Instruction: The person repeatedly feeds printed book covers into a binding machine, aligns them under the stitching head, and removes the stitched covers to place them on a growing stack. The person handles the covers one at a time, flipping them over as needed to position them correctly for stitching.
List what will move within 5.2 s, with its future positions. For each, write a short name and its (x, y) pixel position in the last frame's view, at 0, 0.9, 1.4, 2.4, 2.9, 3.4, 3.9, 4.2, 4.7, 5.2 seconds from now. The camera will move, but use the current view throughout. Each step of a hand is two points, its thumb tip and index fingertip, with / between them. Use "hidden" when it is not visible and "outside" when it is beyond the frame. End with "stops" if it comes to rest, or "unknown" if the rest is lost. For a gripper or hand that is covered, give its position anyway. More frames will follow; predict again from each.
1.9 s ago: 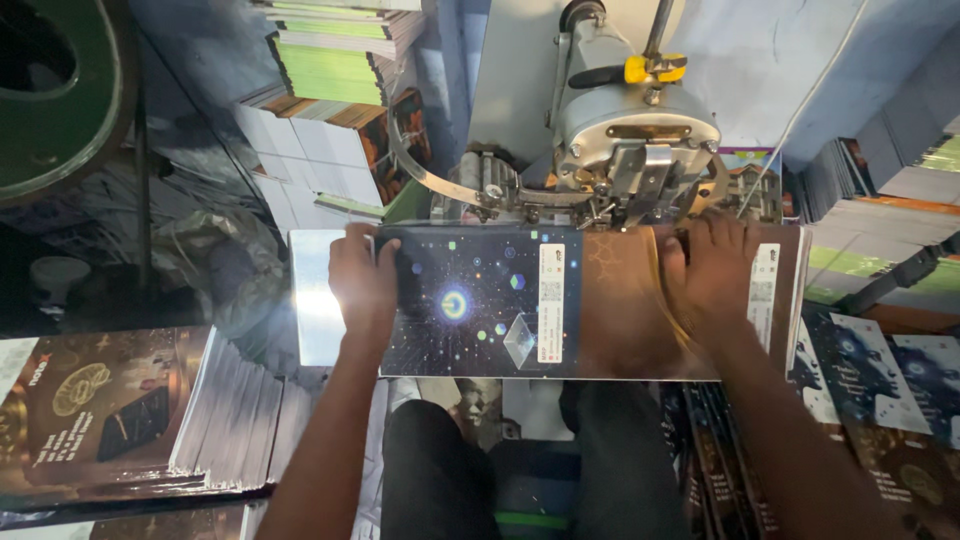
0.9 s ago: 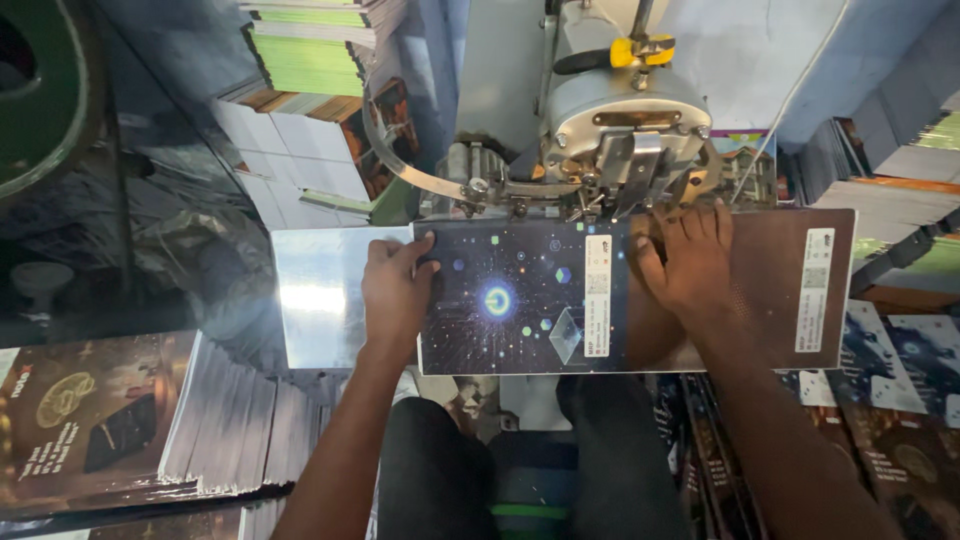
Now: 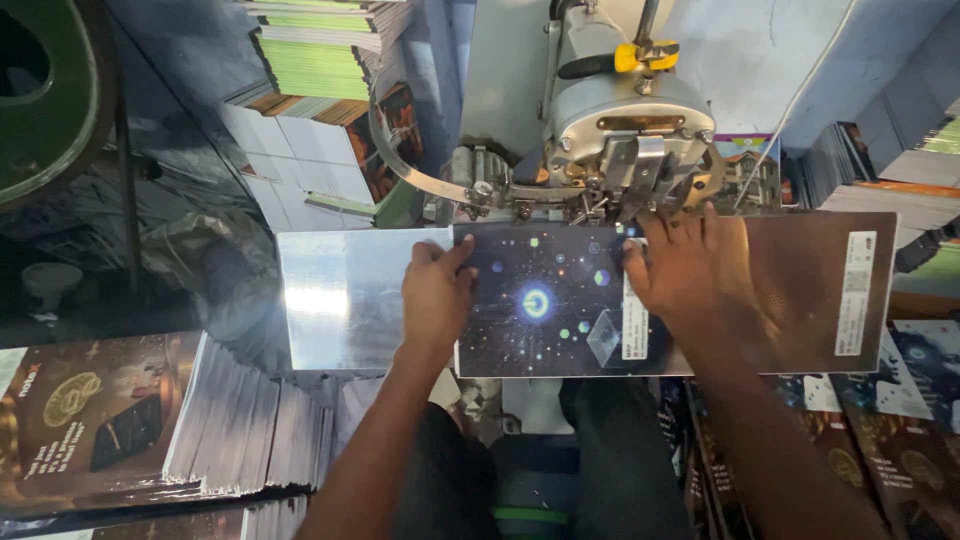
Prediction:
blue and brown printed booklet: (669, 295) (698, 296) (733, 296) (777, 290) (783, 291) (786, 287) (809, 290) (841, 291) (929, 354) outside
left hand: (470, 272)/(469, 239) (498, 273)/(501, 239) (537, 272)/(542, 236) (557, 303)/(565, 251) (558, 302)/(567, 249) (559, 300)/(567, 250) (557, 305)/(565, 253) (559, 309)/(568, 254) (565, 315)/(573, 258) (565, 314)/(573, 258)
right hand: (629, 248)/(639, 206) (659, 247)/(677, 220) (624, 246)/(634, 213) (668, 242)/(685, 213) (670, 241)/(685, 211) (768, 272)/(756, 203) (797, 264)/(797, 208) (841, 268)/(846, 241) outside outside

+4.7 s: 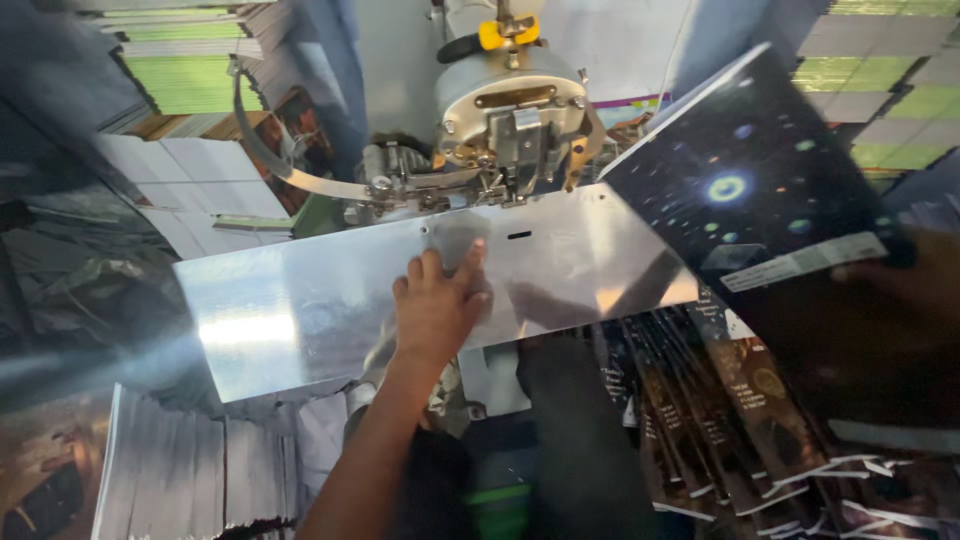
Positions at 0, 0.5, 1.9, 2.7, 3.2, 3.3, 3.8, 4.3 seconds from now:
blue and brown printed booklet: (810, 278) (918, 265) (723, 335) stops
blue and brown printed booklet: (12, 477) (12, 477) (12, 477) (12, 477) outside outside outside outside
left hand: (483, 300)/(480, 244) (483, 299)/(480, 244) (481, 299)/(477, 246) (255, 413)/(243, 387) (144, 511)/(42, 491) (146, 519)/(51, 493) (111, 538)/(89, 495) outside
right hand: (830, 274)/(834, 257) (891, 328)/(901, 328) (527, 269)/(529, 234) (385, 280)/(367, 237) (370, 282)/(355, 241) (369, 281)/(356, 238) (362, 278)/(349, 236) (350, 304)/(345, 254)

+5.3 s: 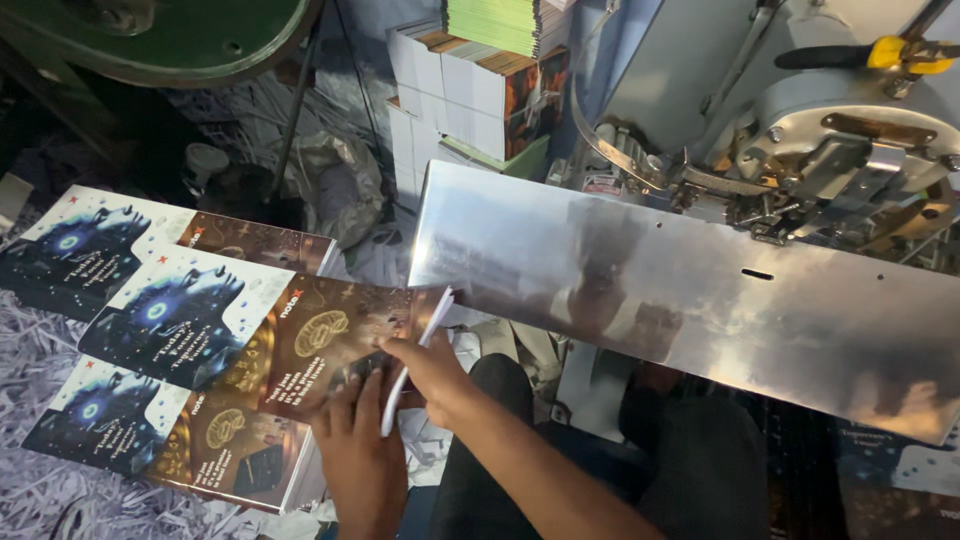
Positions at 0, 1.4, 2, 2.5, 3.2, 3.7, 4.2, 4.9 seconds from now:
blue and brown printed booklet: (261, 336) (393, 298) (425, 293) (414, 294) (421, 310) (433, 304) (396, 277) (315, 271)
left hand: (386, 414)/(372, 372) (426, 267)/(427, 239) (432, 263)/(424, 239) (428, 263)/(420, 240) (323, 241)/(287, 248) (219, 243)/(181, 239) (97, 322)/(108, 305) (47, 203)/(14, 175)
right hand: (381, 336)/(399, 329) (519, 329)/(521, 288) (531, 322)/(555, 270) (533, 357)/(524, 346) (614, 350)/(595, 348) (648, 350)/(629, 343) (635, 316)/(622, 314) (662, 278)/(599, 306)

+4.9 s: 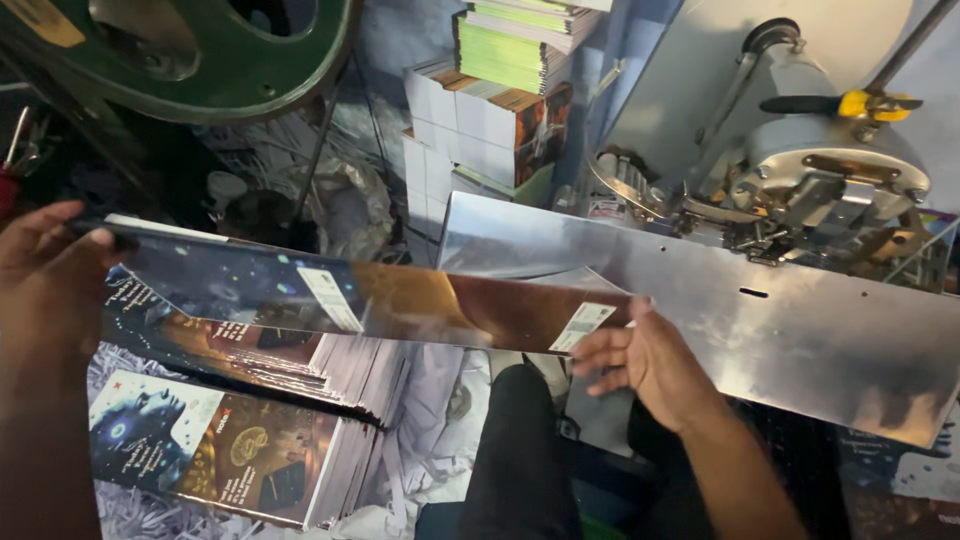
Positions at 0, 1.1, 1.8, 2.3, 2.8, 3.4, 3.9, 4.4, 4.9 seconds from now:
blue and brown printed booklet: (360, 300) (314, 208) (450, 254) (500, 273) (547, 288) (579, 294) (579, 296) (617, 305) (642, 311)
left hand: (101, 241)/(75, 216) (55, 99)/(33, 68) (312, 166)/(305, 153) (363, 184)/(358, 170) (404, 193)/(400, 179) (427, 201)/(423, 188) (432, 204)/(427, 189) (469, 211)/(461, 192) (487, 219)/(478, 196)
right hand: (650, 300)/(595, 327) (566, 281)/(552, 280) (633, 253)/(628, 261) (688, 269)/(694, 300) (747, 285)/(753, 317) (781, 300)/(804, 263) (783, 305)/(803, 267) (822, 315)/(847, 282) (854, 322)/(876, 286)

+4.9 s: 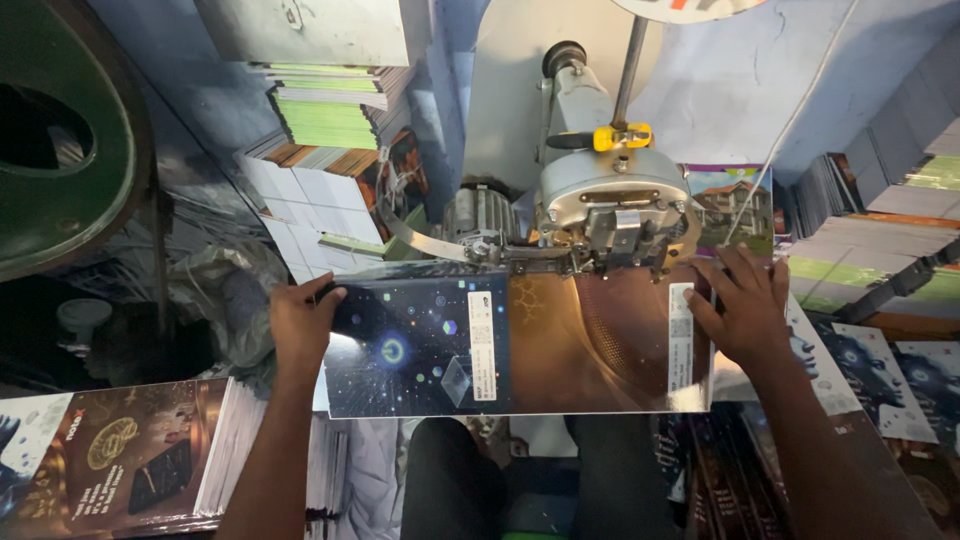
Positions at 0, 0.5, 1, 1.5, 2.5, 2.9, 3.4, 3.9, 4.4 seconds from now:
blue and brown printed booklet: (511, 343) (525, 344) (554, 342) (565, 340) (628, 340) (635, 339) (663, 339) (688, 337) (700, 337)
left hand: (342, 294)/(327, 274) (358, 294)/(340, 274) (384, 292)/(369, 273) (394, 290)/(375, 270) (450, 311)/(444, 287) (457, 309)/(451, 285) (483, 315)/(479, 286) (508, 320)/(502, 287) (517, 321)/(513, 289)
right hand: (690, 299)/(699, 262) (664, 296)/(682, 268) (619, 300)/(631, 261) (631, 299)/(646, 257) (639, 303)/(656, 273) (644, 300)/(661, 275) (610, 301)/(620, 266) (634, 298)/(649, 260) (644, 299)/(656, 269)

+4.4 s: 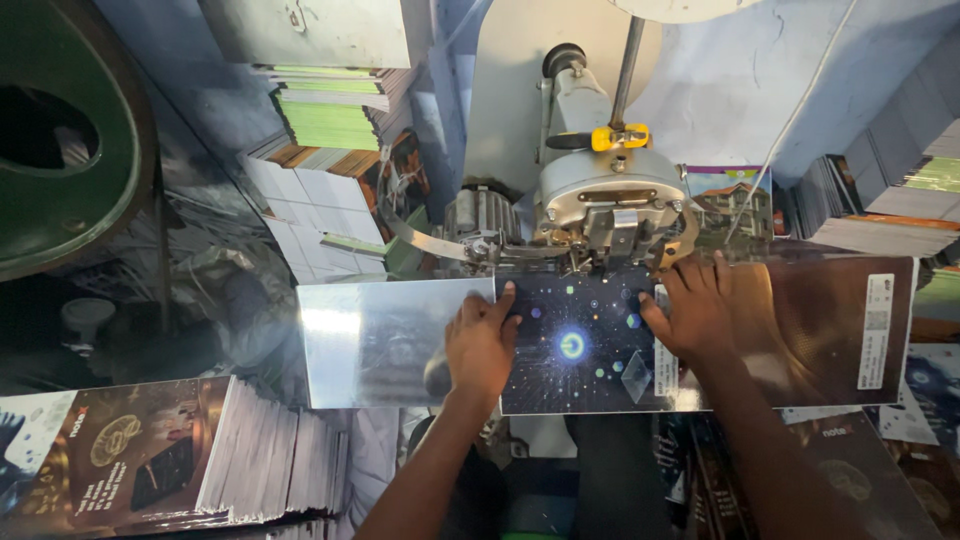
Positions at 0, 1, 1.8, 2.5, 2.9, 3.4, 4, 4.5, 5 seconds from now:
blue and brown printed booklet: (698, 337) (750, 334) (763, 337) (776, 336) (840, 349) (922, 397) outside (834, 436) (793, 437)
left hand: (515, 320)/(511, 288) (554, 340)/(558, 297) (563, 345)/(568, 297) stops
right hand: (642, 299)/(654, 269) (638, 298)/(651, 269) (652, 300)/(665, 261) (781, 304)/(771, 268) (849, 306)/(862, 302) outside outside (809, 387)/(826, 350) (725, 325)/(745, 292)

